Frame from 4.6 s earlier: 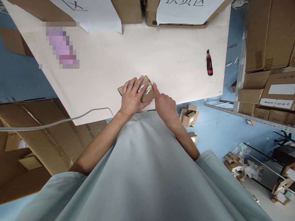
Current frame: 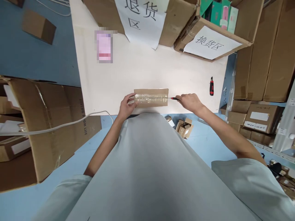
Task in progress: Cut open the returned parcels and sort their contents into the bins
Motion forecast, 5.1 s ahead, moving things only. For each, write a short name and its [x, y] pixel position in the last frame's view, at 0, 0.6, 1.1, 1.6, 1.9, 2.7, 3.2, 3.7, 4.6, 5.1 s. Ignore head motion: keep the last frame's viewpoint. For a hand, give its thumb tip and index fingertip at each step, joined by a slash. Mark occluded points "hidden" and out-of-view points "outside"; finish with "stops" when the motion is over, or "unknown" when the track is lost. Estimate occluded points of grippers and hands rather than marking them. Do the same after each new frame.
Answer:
small cardboard parcel box: [151, 98] [154, 97] [165, 92] [162, 90] [163, 88] [163, 92] [163, 94] [162, 93] [168, 93] [167, 91]
red and black utility knife: [177, 99] [175, 100] [186, 97] [176, 97] [167, 101] [159, 103] [159, 106] [159, 108] [185, 104] [183, 96]
left hand: [139, 102]/[136, 94] [158, 106]/[156, 88] [166, 102]/[169, 78] [159, 104]/[151, 82] [155, 86]/[153, 85] [155, 87]/[156, 85] [155, 89]/[156, 87] [154, 86]/[153, 86] [169, 91]/[171, 85] [176, 95]/[179, 93]
right hand: [178, 99]/[177, 99] [173, 100]/[171, 102] [182, 98]/[177, 99] [174, 99]/[171, 95] [165, 104]/[165, 96] [161, 107]/[160, 97] [163, 113]/[161, 102] [160, 111]/[157, 101] [182, 109]/[183, 99] [181, 105]/[181, 93]

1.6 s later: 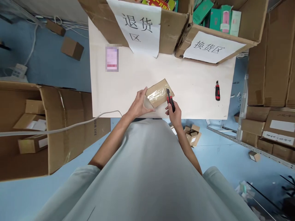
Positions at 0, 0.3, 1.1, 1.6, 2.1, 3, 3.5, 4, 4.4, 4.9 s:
red and black utility knife: [171, 101] [161, 104] [154, 107] [153, 109] [153, 111] [179, 109] [177, 100] [176, 104] [176, 109] [175, 105]
left hand: [155, 108]/[148, 87] [150, 91]/[149, 90] [151, 92]/[153, 90] [151, 93]/[152, 92] [149, 91]/[150, 91] [164, 95]/[166, 90] [172, 99]/[176, 98] [172, 99]/[174, 99] [171, 99]/[173, 100] [170, 100]/[172, 100]
right hand: [169, 103]/[168, 100] [160, 108]/[161, 100] [155, 111]/[155, 101] [157, 117]/[157, 107] [154, 115]/[153, 106] [178, 113]/[181, 104] [178, 109]/[178, 98] [175, 111]/[174, 94] [176, 120]/[177, 105] [173, 112]/[174, 95]

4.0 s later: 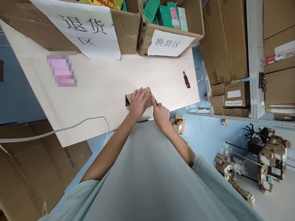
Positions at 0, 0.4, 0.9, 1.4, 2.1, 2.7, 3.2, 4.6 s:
small cardboard parcel box: [139, 99] [140, 100] [139, 99] [138, 98] [120, 105] [125, 102] [126, 101] [126, 100]
left hand: [151, 98]/[153, 98] [150, 99]/[152, 99] [150, 99]/[151, 99] [147, 99]/[148, 98] [107, 114]/[105, 104] [104, 108]/[106, 105] [113, 105]/[115, 108] [117, 113]/[112, 105]
right hand: [157, 109]/[151, 94] [161, 116]/[157, 102] [156, 110]/[152, 94] [160, 114]/[158, 102] [154, 104]/[155, 97] [143, 100]/[142, 99] [143, 102]/[144, 108] [138, 86]/[138, 83]

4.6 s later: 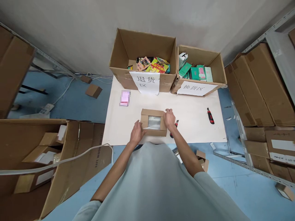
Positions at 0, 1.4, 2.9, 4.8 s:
small cardboard parcel box: [153, 122] [153, 121] [152, 124] [148, 115]
thin white wrapping sheet: [154, 122] [160, 123] [187, 120] [184, 129]
green and white checkered booklet: hidden [160, 124] [190, 121] [187, 128]
left hand: [144, 130]/[143, 124] [154, 126]/[157, 119] [185, 123]/[182, 120] [136, 117]/[133, 113]
right hand: [165, 113]/[165, 111] [163, 133]/[163, 115] [191, 124]/[193, 118] [165, 121]/[168, 118]

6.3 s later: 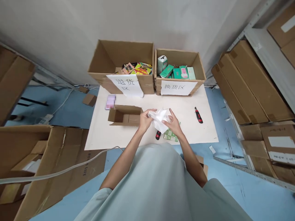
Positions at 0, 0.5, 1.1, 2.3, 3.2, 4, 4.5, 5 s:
thin white wrapping sheet: [159, 119] [126, 116] stops
green and white checkered booklet: [171, 133] [171, 133] [171, 133] [169, 111] [167, 98] [162, 103] [164, 110] [164, 104]
left hand: [154, 116]/[156, 113] [125, 119]/[128, 115] [141, 115]/[143, 110] [163, 117]/[163, 116] [166, 116]/[168, 108] [158, 103]/[160, 100] [167, 115]/[163, 109] [158, 111]/[156, 104]
right hand: [162, 120]/[168, 108] [130, 116]/[125, 114] [149, 117]/[147, 111] [175, 119]/[176, 115] [167, 102]/[166, 103] [172, 101]/[171, 95] [168, 109]/[166, 110] [177, 104]/[170, 101]

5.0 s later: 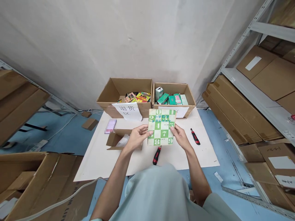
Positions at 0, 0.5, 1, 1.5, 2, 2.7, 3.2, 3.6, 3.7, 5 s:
green and white checkered booklet: [161, 127] [158, 131] [158, 124] [158, 130] [156, 129] [148, 119] [137, 99] [137, 99] [137, 99] hidden
left hand: [155, 134]/[154, 128] [148, 129]/[147, 128] [147, 132]/[138, 128] [147, 135]/[145, 131] [150, 130]/[145, 131] [137, 122]/[134, 117] [108, 121]/[108, 122] [112, 137]/[115, 144] [114, 136]/[118, 143] [194, 197]/[191, 193]
right hand: [171, 128]/[165, 125] [168, 131]/[166, 125] [168, 129]/[172, 127] [167, 135]/[167, 130] [165, 129]/[167, 136] [151, 119]/[152, 116] [141, 127]/[143, 128] unknown

